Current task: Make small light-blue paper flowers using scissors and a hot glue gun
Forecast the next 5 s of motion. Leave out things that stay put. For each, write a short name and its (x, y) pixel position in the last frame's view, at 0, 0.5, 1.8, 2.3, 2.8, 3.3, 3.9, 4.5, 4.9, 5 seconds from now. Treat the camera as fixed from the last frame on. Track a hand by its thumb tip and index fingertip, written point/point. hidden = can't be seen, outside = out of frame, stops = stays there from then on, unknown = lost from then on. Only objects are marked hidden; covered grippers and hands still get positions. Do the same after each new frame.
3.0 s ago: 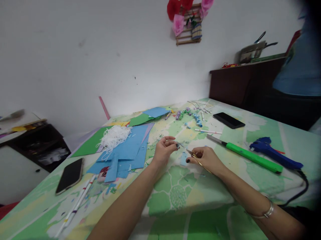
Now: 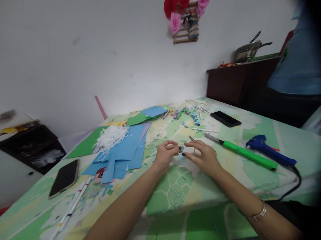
small light-blue paper piece: (182, 159) (182, 159) (182, 159) (182, 159) (182, 159) (181, 147) (182, 148) (188, 156) (175, 139) (171, 137)
left hand: (181, 148)/(177, 145) (184, 150)/(180, 146) (184, 150)/(181, 145) (173, 149)/(174, 148) (167, 149)/(169, 143) (179, 147)/(182, 153) (180, 148)/(180, 152) (185, 158)/(183, 156) (175, 144)/(175, 144) (173, 142)/(173, 144)
right hand: (186, 152)/(185, 145) (186, 153)/(183, 149) (189, 153)/(185, 148) (197, 148)/(192, 145) (185, 154)/(184, 153) (185, 151)/(181, 152) (187, 151)/(183, 150) (187, 151)/(186, 150) (199, 148)/(200, 148) (199, 149)/(199, 148)

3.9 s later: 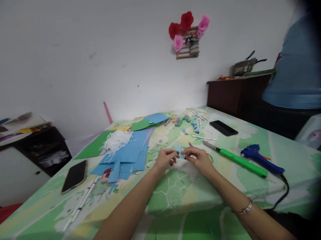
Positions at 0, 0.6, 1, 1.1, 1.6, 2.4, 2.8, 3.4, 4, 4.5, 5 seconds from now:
gold-handled scissors: (205, 154) (205, 154) (195, 150) (197, 151) (198, 152) (187, 153) (181, 156) (182, 158) (182, 158) (182, 158) (199, 151)
small light-blue paper piece: (181, 153) (185, 160) (175, 145) (172, 143) (167, 145) (171, 144) (173, 147) stops
left hand: (179, 153)/(180, 157) (184, 162)/(182, 160) (175, 149)/(175, 149) (173, 147)/(174, 149) (173, 149)/(175, 148) (175, 148)/(173, 147) (174, 146)/(174, 150) (178, 149)/(175, 155) (178, 149)/(175, 155) (178, 149)/(176, 155) (176, 148)/(179, 150)
right hand: (186, 156)/(182, 155) (186, 156)/(184, 155) (198, 154)/(198, 154) (197, 155)/(198, 154) (199, 155)/(203, 155) (184, 157)/(186, 156) (178, 159)/(185, 166) (178, 160)/(181, 165) (177, 159)/(182, 166) (177, 159)/(182, 167) (202, 154)/(199, 153)

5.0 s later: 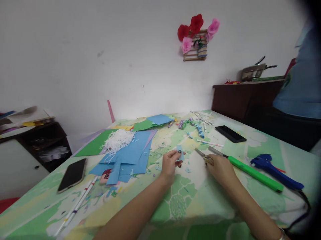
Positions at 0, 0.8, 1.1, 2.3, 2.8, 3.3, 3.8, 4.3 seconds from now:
gold-handled scissors: (205, 157) (219, 163) stops
small light-blue paper piece: (180, 153) (186, 153) (188, 154) (188, 152) (188, 152) (188, 152) (188, 153) (188, 155)
left hand: (182, 152)/(185, 154) (186, 154)/(184, 149) (189, 158)/(186, 155) (188, 157)/(186, 157) (187, 156)/(186, 157) (187, 157)/(186, 158) (189, 158)/(185, 156) (189, 159)/(182, 157)
right hand: (209, 161)/(205, 159) (189, 158)/(188, 156) (190, 158)/(190, 157) (191, 158)/(191, 158) (190, 159)/(192, 157) (190, 158)/(192, 159) stops

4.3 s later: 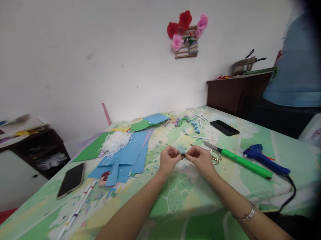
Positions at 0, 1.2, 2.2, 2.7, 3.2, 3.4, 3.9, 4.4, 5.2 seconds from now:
gold-handled scissors: (212, 157) (212, 157) (200, 152) (195, 148) (190, 160) (189, 160) (188, 160) (192, 155) (196, 154)
small light-blue paper piece: (183, 151) (184, 151) (181, 151) (177, 147) (179, 145) (178, 145) (178, 145) (175, 149) (173, 150)
left hand: (184, 155)/(177, 154) (182, 156)/(179, 152) (180, 151)/(179, 151) (176, 148)/(176, 149) (176, 147)/(176, 148) (177, 147)/(177, 148) (177, 147)/(177, 148) (176, 149)/(173, 152) (173, 147)/(170, 151)
right hand: (185, 155)/(189, 156) (187, 155)/(191, 154) (207, 157)/(208, 155) (191, 151)/(194, 156) (183, 161)/(189, 167) (183, 161)/(188, 167) (182, 161)/(188, 168) (186, 156)/(192, 164) (189, 154)/(193, 161)

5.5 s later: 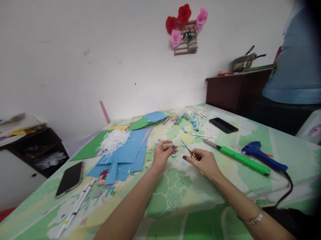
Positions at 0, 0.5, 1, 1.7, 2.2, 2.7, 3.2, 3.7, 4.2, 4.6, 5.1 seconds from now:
left hand: (175, 146)/(172, 144) (179, 150)/(177, 148) (179, 150)/(178, 149) (177, 149)/(176, 148) (177, 149)/(176, 148) (176, 149)/(176, 148) (176, 150)/(176, 149) (175, 149)/(175, 147) (175, 147)/(173, 144) (178, 149)/(176, 148) (180, 150)/(177, 149)

